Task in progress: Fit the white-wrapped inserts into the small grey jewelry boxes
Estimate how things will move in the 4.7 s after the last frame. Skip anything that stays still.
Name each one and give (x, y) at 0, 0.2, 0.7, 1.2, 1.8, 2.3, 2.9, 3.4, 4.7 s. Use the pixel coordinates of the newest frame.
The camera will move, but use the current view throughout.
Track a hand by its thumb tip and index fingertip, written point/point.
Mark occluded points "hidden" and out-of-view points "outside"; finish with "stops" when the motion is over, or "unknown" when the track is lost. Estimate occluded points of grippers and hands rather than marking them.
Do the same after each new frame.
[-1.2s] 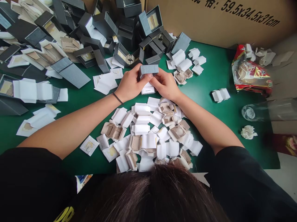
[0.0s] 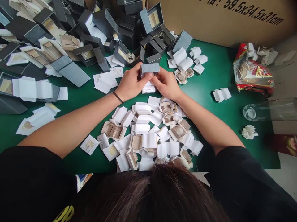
right hand: (150, 75)/(150, 78) (150, 75)/(150, 78) (150, 76)/(151, 80) (150, 76)/(150, 78) (155, 73)/(153, 75) (154, 73)/(155, 77) (155, 72)/(156, 78) (154, 73)/(155, 77) (157, 70)/(159, 80)

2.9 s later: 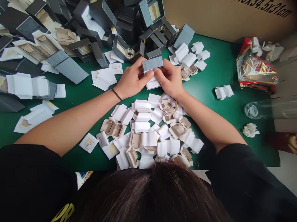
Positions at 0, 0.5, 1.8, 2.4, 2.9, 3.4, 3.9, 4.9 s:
left hand: (152, 73)/(148, 71) (153, 73)/(149, 70) (153, 71)/(144, 70) (153, 69)/(142, 63) (152, 69)/(146, 63) (151, 67)/(146, 62) (148, 68)/(138, 42) (140, 70)/(141, 53)
right hand: (155, 68)/(156, 74) (154, 68)/(155, 74) (157, 66)/(159, 76) (154, 68)/(156, 76) (151, 70)/(155, 76) stops

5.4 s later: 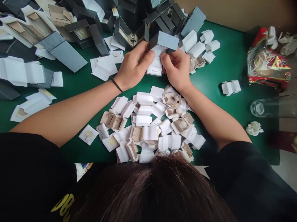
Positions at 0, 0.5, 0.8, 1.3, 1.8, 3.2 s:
small grey jewelry box with white lining: (160, 51) (158, 54) (159, 57) (159, 54) (160, 55) (159, 61)
left hand: (155, 53)/(152, 55) (157, 59)/(150, 57) (158, 60)/(150, 60) (158, 61)/(151, 60) (159, 56)/(145, 65) (160, 64)/(154, 65)
right hand: (162, 52)/(163, 64) (159, 56)/(157, 63) (157, 59)/(157, 65) (158, 57)/(160, 51) (160, 55)/(162, 61) (159, 60)/(165, 63)

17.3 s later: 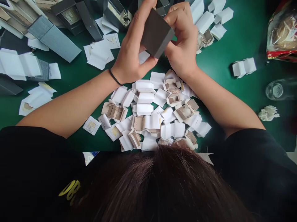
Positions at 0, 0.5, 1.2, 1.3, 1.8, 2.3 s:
small grey jewelry box with white lining: (155, 33) (161, 41) (154, 38) (156, 36) outside (187, 16)
left hand: (155, 64)/(156, 2) (162, 81)/(175, 26) (157, 58)/(161, 18) (161, 61)/(164, 15) outside (178, 20)/outside
right hand: (159, 33)/(160, 35) (152, 36)/(149, 36) (150, 54)/(143, 27) (152, 51)/(145, 30) outside (206, 16)/outside

